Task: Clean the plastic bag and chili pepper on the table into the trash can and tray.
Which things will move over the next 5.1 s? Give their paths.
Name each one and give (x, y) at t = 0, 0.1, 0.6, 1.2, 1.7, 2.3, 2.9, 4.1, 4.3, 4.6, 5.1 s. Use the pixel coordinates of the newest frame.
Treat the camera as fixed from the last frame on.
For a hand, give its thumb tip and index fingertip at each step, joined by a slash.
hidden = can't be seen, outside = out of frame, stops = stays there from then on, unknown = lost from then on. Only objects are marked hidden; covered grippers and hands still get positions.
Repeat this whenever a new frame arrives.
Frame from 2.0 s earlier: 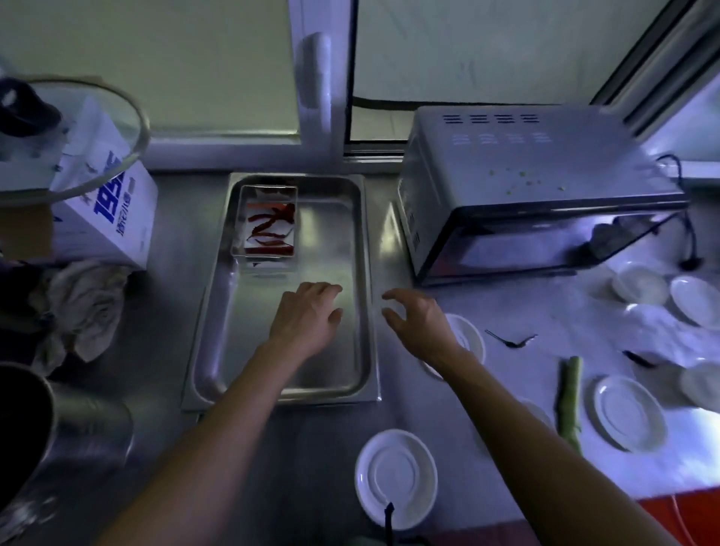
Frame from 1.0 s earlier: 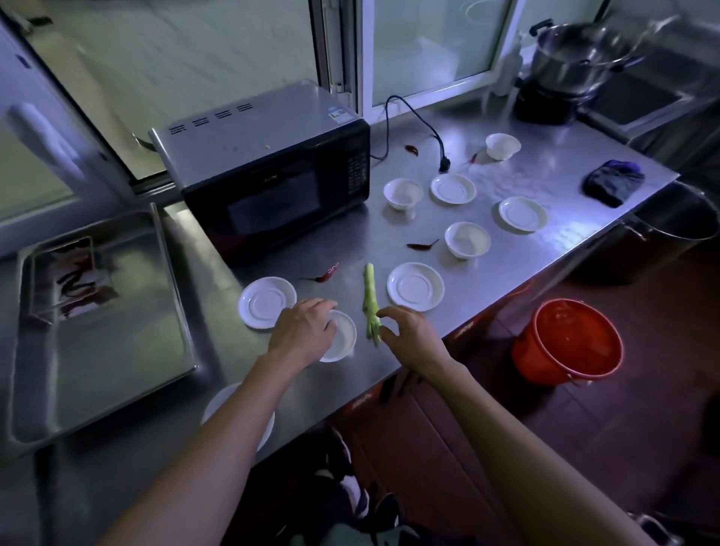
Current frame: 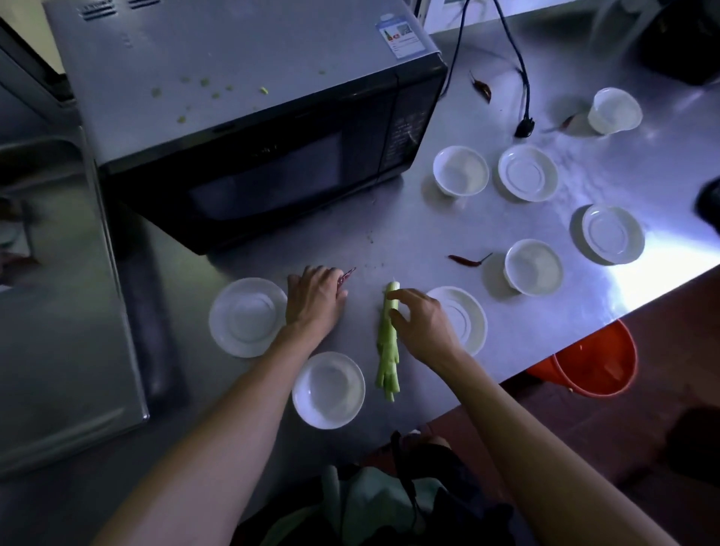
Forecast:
dried red chili pepper: (341, 280) (346, 282) (394, 267) (411, 277) (380, 306) (212, 507) outside outside outside outside outside
dried red chili pepper: (466, 261) (466, 261) (454, 258) (446, 265) (405, 271) (261, 448) outside outside outside outside (4, 248)
left hand: (344, 289)/(340, 280) (343, 292)/(342, 286) (392, 272)/(396, 268) (412, 279)/(416, 274) (377, 317)/(380, 310) outside outside outside outside outside outside
right hand: (394, 310)/(388, 296) (403, 305)/(396, 293) (463, 263)/(455, 251) (463, 261)/(459, 259) (420, 268)/(411, 270) (267, 475)/(252, 475) outside outside outside outside outside

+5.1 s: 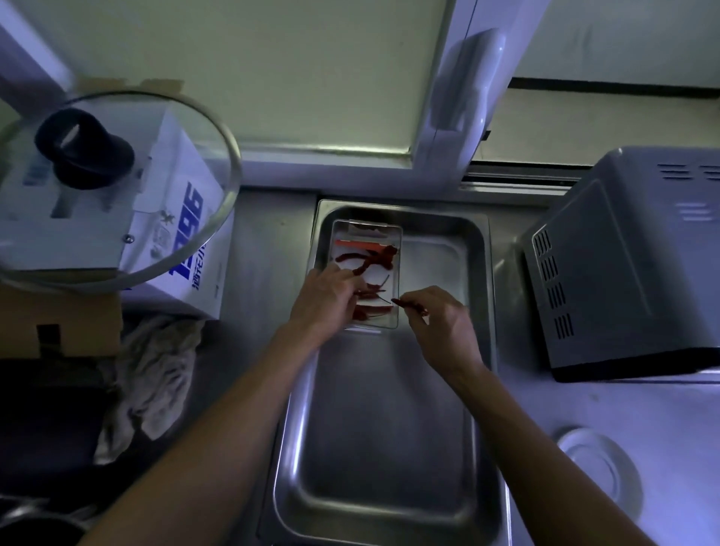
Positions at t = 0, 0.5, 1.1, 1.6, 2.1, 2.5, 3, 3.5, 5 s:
dried red chili pepper: (406, 304) (366, 284) (341, 287) hidden hidden hidden hidden hidden hidden
left hand: (354, 296)/(366, 284) (331, 303)/(336, 291) (314, 300)/(314, 292) (362, 328)/(365, 303) (514, 439)/(518, 401) outside outside outside outside
right hand: (410, 308)/(403, 300) (376, 285)/(367, 280) (350, 289)/(343, 288) (417, 336)/(415, 318) (615, 515)/(612, 477) outside outside outside outside

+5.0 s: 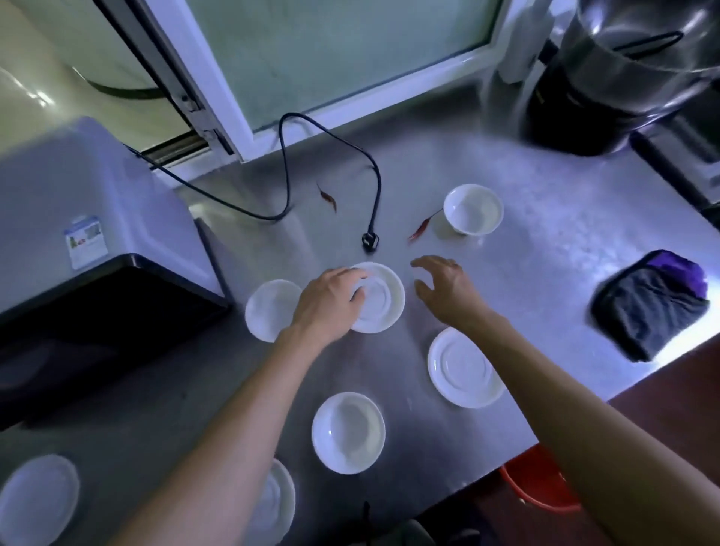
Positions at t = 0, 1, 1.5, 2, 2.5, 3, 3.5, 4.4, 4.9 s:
dried red chili pepper: (421, 229) (411, 213) (391, 223) (378, 201) (373, 203) (351, 238) (262, 391) outside outside
dried red chili pepper: (327, 199) (327, 199) (327, 199) (327, 210) (327, 222) (314, 254) (218, 413) outside outside
left hand: (360, 285)/(365, 272) (367, 243)/(370, 236) (343, 214)/(346, 210) (323, 209)/(337, 203) (320, 221)/(323, 219) (309, 258)/(308, 257) (219, 421)/(218, 418) outside outside
right hand: (420, 283)/(415, 263) (418, 234)/(411, 232) (405, 220)/(407, 226) (389, 204)/(386, 206) (383, 206)/(379, 206) (362, 243)/(354, 241) (279, 389)/(265, 386) outside outside

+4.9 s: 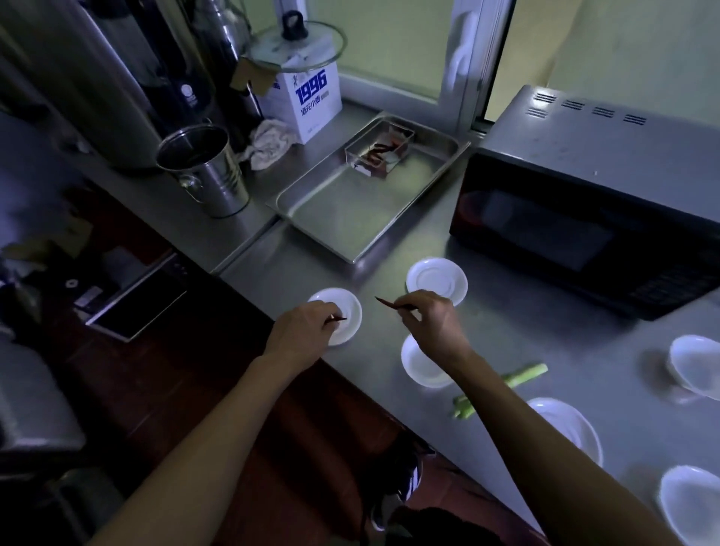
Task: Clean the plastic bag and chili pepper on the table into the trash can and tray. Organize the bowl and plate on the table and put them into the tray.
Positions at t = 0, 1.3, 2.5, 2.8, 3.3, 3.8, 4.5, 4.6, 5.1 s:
dried red chili pepper: (393, 305) (368, 164) hidden hidden hidden hidden hidden hidden hidden
dried red chili pepper: (335, 319) (341, 158) hidden hidden hidden hidden hidden hidden hidden
left hand: (335, 320)/(339, 316) (341, 156)/(345, 156) (368, 141)/(374, 139) (380, 140)/(385, 137) (381, 152)/(386, 149) (395, 197)/(403, 193) (426, 345)/(447, 333) (427, 364)/(453, 347) (428, 390)/(468, 362)
right hand: (406, 310)/(398, 304) (373, 164)/(371, 161) (393, 150)/(391, 144) (403, 153)/(402, 148) (397, 164)/(400, 159) (413, 224)/(416, 220) (453, 372)/(457, 363) (457, 392)/(462, 382) (465, 414)/(471, 407)

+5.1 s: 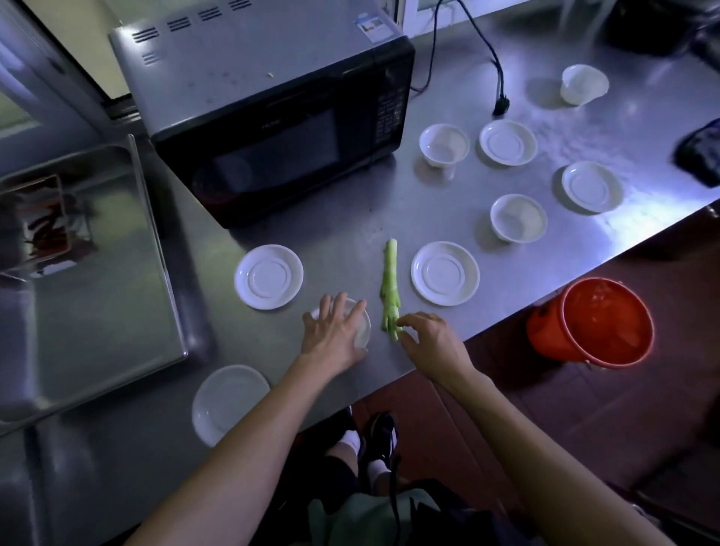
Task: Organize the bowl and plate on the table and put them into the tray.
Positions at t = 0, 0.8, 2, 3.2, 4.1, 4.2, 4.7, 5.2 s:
small white bowl: (343, 325) (399, 248) (445, 226) (180, 519) (57, 407) (55, 393) (52, 331) (58, 300)
small white bowl: (519, 218) (519, 218) (494, 219) (251, 403) (147, 322) (143, 318) (123, 299) (111, 283)
left hand: (367, 350)/(361, 298) (424, 269)/(421, 218) (476, 237)/(456, 195) (227, 521)/(155, 490) (94, 403)/(30, 374) (89, 388)/(31, 358) (75, 335)/(34, 299) (81, 304)/(48, 268)
right hand: (404, 332)/(399, 322) (460, 259)/(455, 248) (475, 228)/(482, 192) (242, 468)/(204, 408) (118, 365)/(100, 313) (111, 359)/(94, 307) (87, 335)/(78, 285) (73, 313)/(68, 265)

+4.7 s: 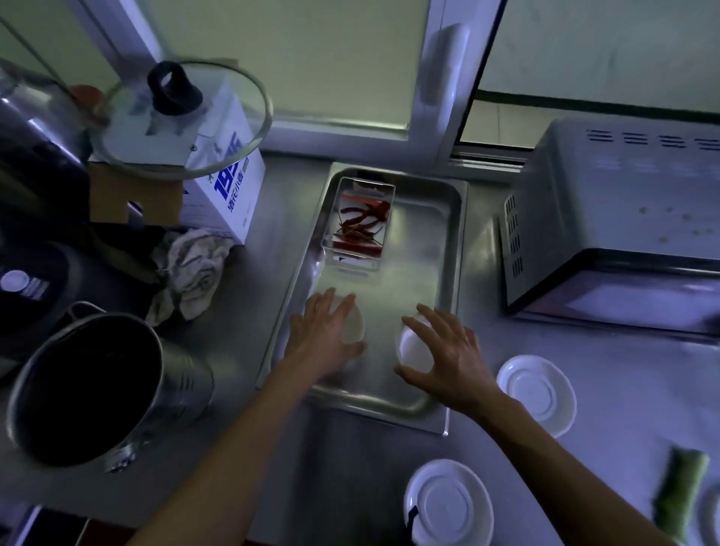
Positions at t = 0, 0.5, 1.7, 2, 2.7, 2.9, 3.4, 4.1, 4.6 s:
small white bowl: (338, 322) (340, 287) hidden hidden hidden hidden hidden hidden hidden
small white bowl: (425, 347) (404, 311) (330, 287) (334, 288) (338, 289) (338, 289) (338, 289) (338, 289) hidden
left hand: (363, 346)/(349, 293) (365, 310)/(357, 263) (289, 307)/(285, 293) (291, 306)/(291, 292) (294, 323)/(295, 301) (327, 344)/(328, 317) (460, 415)/(462, 384) outside/(677, 525) outside
right hand: (399, 372)/(408, 318) (378, 330)/(393, 284) (308, 308)/(315, 268) (311, 311)/(320, 271) (324, 317)/(336, 280) (361, 340)/(370, 303) (513, 423)/(524, 385) outside outside

